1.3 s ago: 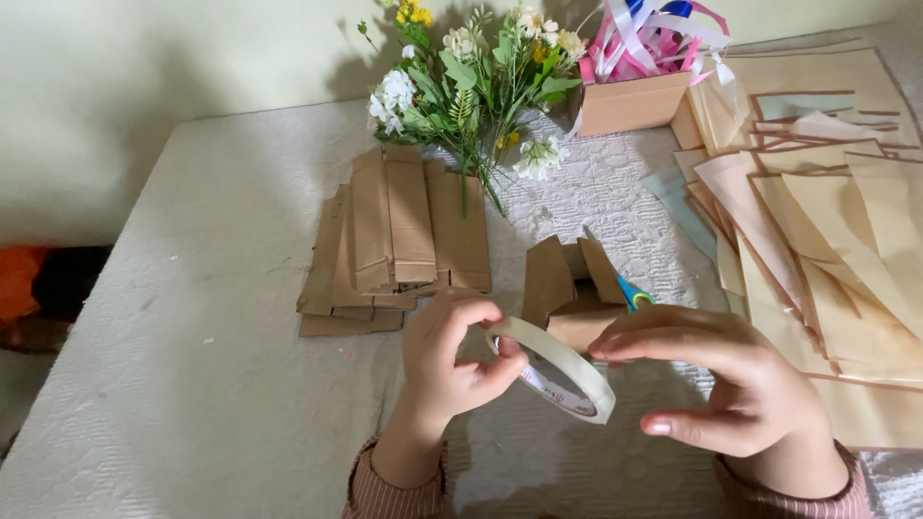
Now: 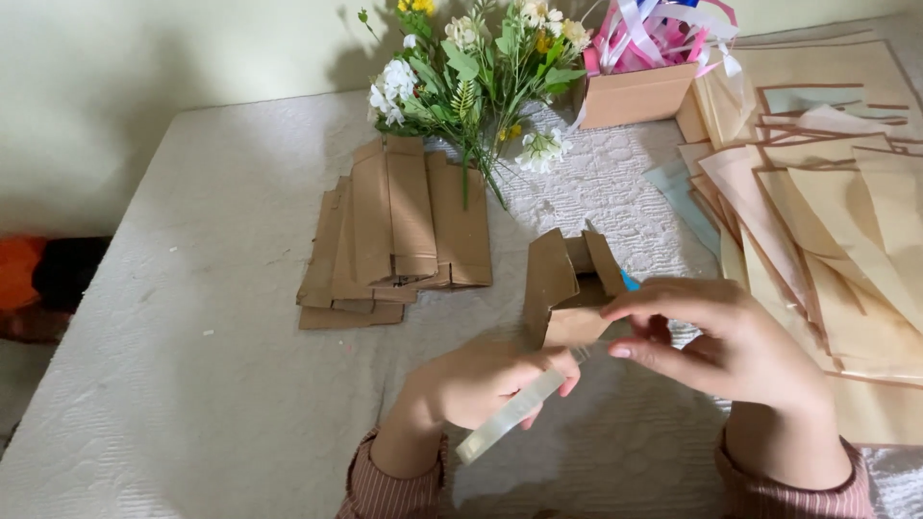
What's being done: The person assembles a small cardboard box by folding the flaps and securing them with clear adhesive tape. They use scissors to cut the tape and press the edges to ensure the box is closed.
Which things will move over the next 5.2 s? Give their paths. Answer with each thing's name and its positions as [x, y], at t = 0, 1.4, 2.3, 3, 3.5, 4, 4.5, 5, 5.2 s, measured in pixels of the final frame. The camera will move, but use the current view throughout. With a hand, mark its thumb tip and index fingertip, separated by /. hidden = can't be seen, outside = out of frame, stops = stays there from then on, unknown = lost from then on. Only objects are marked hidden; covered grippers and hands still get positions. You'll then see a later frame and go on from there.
roll of clear tape: [512, 414] [612, 419] [594, 410] [640, 424] [642, 409] [653, 412] [659, 422] [645, 419] [641, 417]
blue-handled scissors: [627, 280] [627, 280] [627, 280] [627, 280] [627, 280] [624, 273] [624, 273] [641, 267] [725, 282]
left hand: [538, 405]/[556, 398] [598, 387]/[552, 405] [646, 401]/[660, 348] [648, 393]/[673, 363] [634, 377]/[659, 351] [641, 378]/[652, 340] [648, 376]/[660, 340] [637, 371]/[648, 344] [634, 372]/[646, 334]
right hand: [618, 355]/[605, 324] [729, 297]/[734, 282] [712, 294]/[713, 268] [649, 276]/[619, 250] [652, 280]/[636, 263] [631, 322]/[618, 271] [622, 305]/[618, 274] [664, 290]/[660, 269] [759, 311]/[717, 271]

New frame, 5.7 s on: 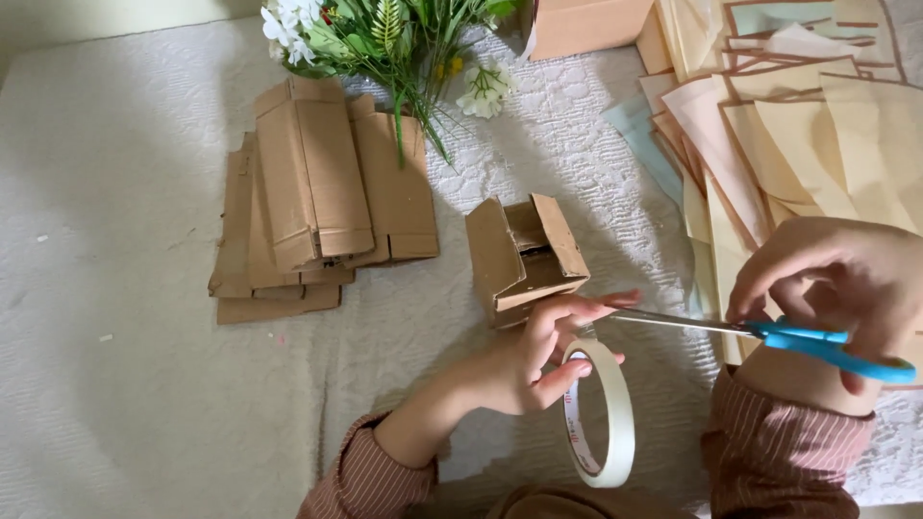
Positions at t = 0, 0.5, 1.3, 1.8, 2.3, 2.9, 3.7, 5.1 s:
roll of clear tape: [598, 412] [588, 426] [587, 438] [580, 434] [575, 447] [580, 443] [589, 437] [583, 434]
blue-handled scissors: [764, 333] [736, 352] [782, 311] [594, 268] [596, 293] stops
left hand: [587, 355]/[606, 311] [577, 372]/[608, 324] [575, 375]/[603, 330] [572, 377]/[609, 337] [566, 385]/[614, 349] [574, 382]/[611, 350] [580, 376]/[618, 350] [575, 373]/[632, 352]
right hand: [857, 394]/[725, 324] [796, 414]/[706, 343] [847, 377]/[765, 284] [601, 283]/[584, 269] [619, 341]/[566, 319] [630, 309]/[612, 303] [624, 297]/[590, 267] [645, 330]/[615, 326]

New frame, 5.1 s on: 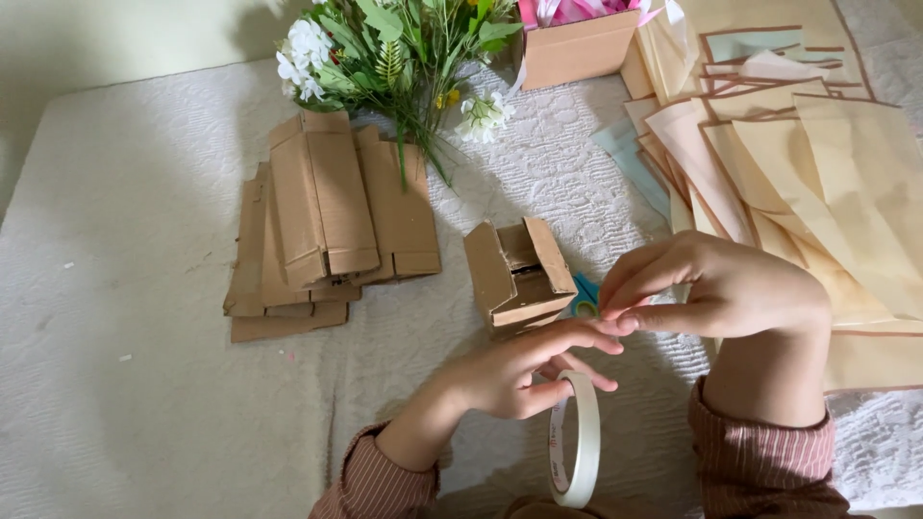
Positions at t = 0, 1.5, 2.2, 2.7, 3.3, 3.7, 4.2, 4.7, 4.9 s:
roll of clear tape: [574, 438] [574, 436] [541, 426] [521, 411] [535, 384] [573, 408] [570, 447] [529, 427] [525, 400]
left hand: [566, 381]/[617, 357] [565, 374]/[599, 345] [519, 375]/[528, 350] [521, 369]/[496, 334] [517, 344]/[528, 308] [594, 505]/[564, 328] [568, 419]/[597, 350] [551, 487]/[469, 271] [552, 456]/[513, 264]
right hand: [625, 334]/[598, 331] [630, 265]/[593, 237] [640, 241]/[629, 192] [591, 393]/[558, 342] [555, 352]/[549, 349] [585, 339]/[586, 340] [597, 280]/[593, 278] [602, 267]/[595, 255] [577, 259]/[574, 248]

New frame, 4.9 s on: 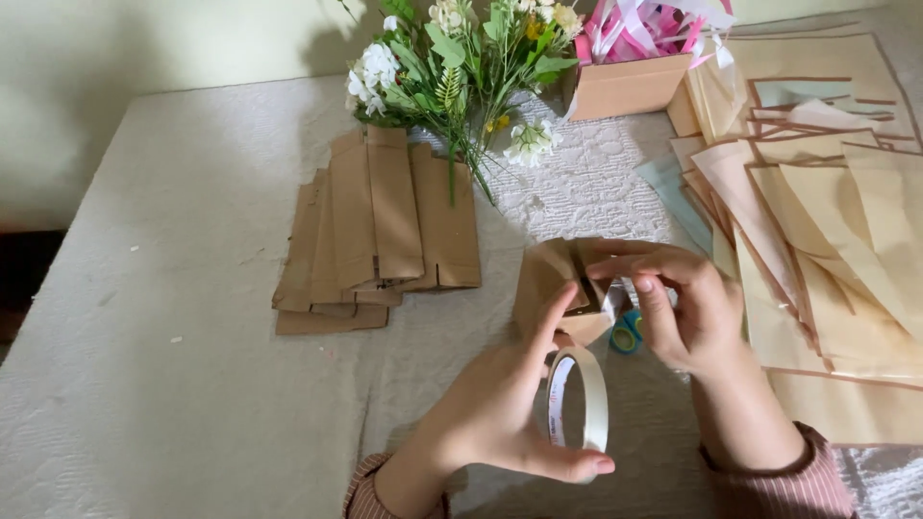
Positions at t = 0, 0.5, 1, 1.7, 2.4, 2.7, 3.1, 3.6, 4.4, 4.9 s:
roll of clear tape: [578, 411] [553, 412] [540, 421] [524, 418] [547, 411] [570, 418] [554, 409] [544, 408] [514, 430] [553, 424]
small brown cardboard box: [564, 288] [557, 295] [558, 302] [556, 298] [552, 292] [567, 307] [562, 295] [560, 292] [562, 318] [552, 307]
left hand: [603, 468]/[572, 281] [570, 479]/[572, 321] [533, 473]/[577, 329] [524, 459]/[562, 305] [555, 457]/[559, 293] [586, 451]/[578, 315] [572, 459]/[557, 292] [562, 456]/[555, 287] [517, 468]/[558, 328] [578, 463]/[568, 311]
right hand: [637, 281]/[635, 271] [624, 286]/[621, 281] [630, 296]/[623, 294] [631, 294]/[626, 291] [604, 269]/[594, 271] [595, 247]/[591, 249] [618, 252]/[588, 231] [625, 371]/[638, 324] [605, 341]/[598, 337] [588, 295]/[583, 291]

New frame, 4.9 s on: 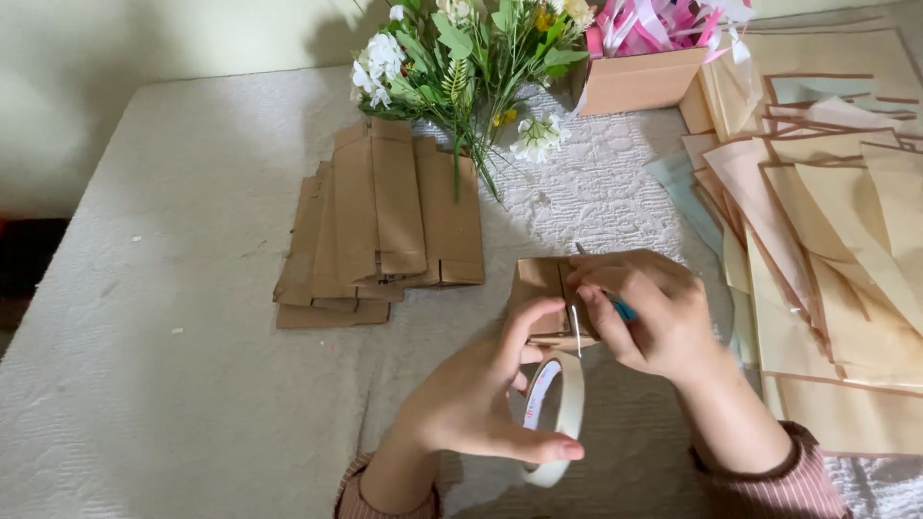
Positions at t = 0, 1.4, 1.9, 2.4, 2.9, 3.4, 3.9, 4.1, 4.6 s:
roll of clear tape: [551, 417] [543, 425] [547, 428] [554, 439] [557, 429] [574, 424] [561, 434] [557, 435] [555, 462]
small brown cardboard box: [552, 300] [553, 312] [557, 310] [553, 320] [555, 312] [553, 309] [545, 311] stops
left hand: [574, 456]/[569, 304] [573, 442]/[531, 279] [572, 427]/[533, 285] [578, 487]/[534, 293] [569, 501]/[554, 349] [576, 504]/[574, 367] [562, 513]/[560, 365] [560, 515]/[554, 362] outside/[574, 401]
right hand: [589, 288]/[584, 285] [583, 280]/[578, 286] [572, 275]/[573, 285] [583, 264]/[582, 274] [594, 251]/[590, 260] [604, 236]/[601, 250] [595, 246]/[591, 257] [600, 247]/[594, 257] [608, 251]/[605, 259]

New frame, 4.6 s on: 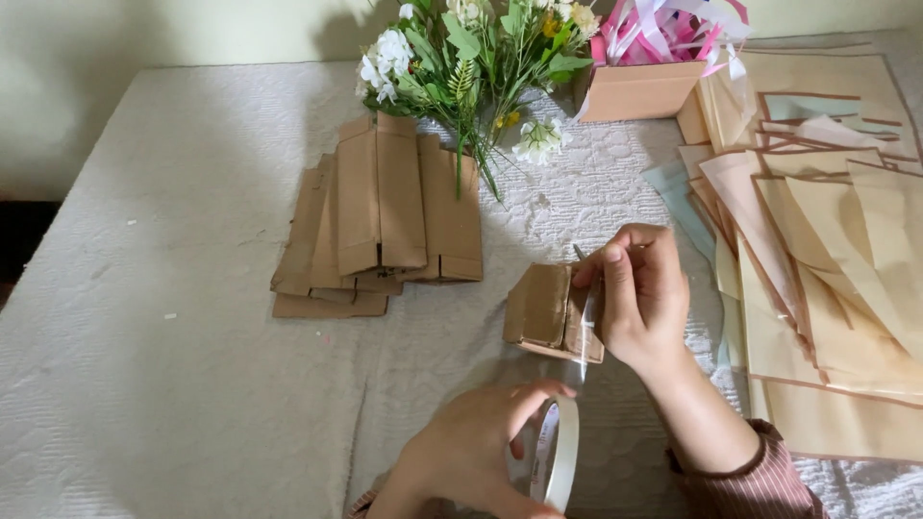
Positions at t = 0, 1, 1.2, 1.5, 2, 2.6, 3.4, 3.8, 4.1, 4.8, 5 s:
roll of clear tape: [555, 456] [552, 441] [551, 442] [562, 440] [561, 443] [561, 441] [559, 445] [554, 442] [538, 435] [504, 411] [493, 421]
small brown cardboard box: [555, 311] [560, 310] [561, 309] [562, 312] [565, 317] [563, 317] [564, 324] [561, 322] [554, 312] [575, 307] [574, 317]
left hand: outside/[574, 398] [568, 507]/[564, 332] [559, 505]/[572, 333] [570, 509]/[574, 333] [557, 502]/[571, 342] [554, 505]/[567, 352] [545, 510]/[564, 366] [541, 506]/[557, 368] [520, 490]/[545, 356] [490, 439]/[535, 341] [473, 458]/[527, 357]
right hand: [615, 249]/[612, 258] [627, 239]/[621, 244] [624, 241]/[621, 246] [602, 236]/[600, 250] [589, 237]/[590, 244] [577, 237]/[581, 250] [566, 273]/[573, 287] [548, 274]/[557, 273] [556, 249]/[536, 243] [595, 369]/[562, 292] [598, 383]/[560, 304]

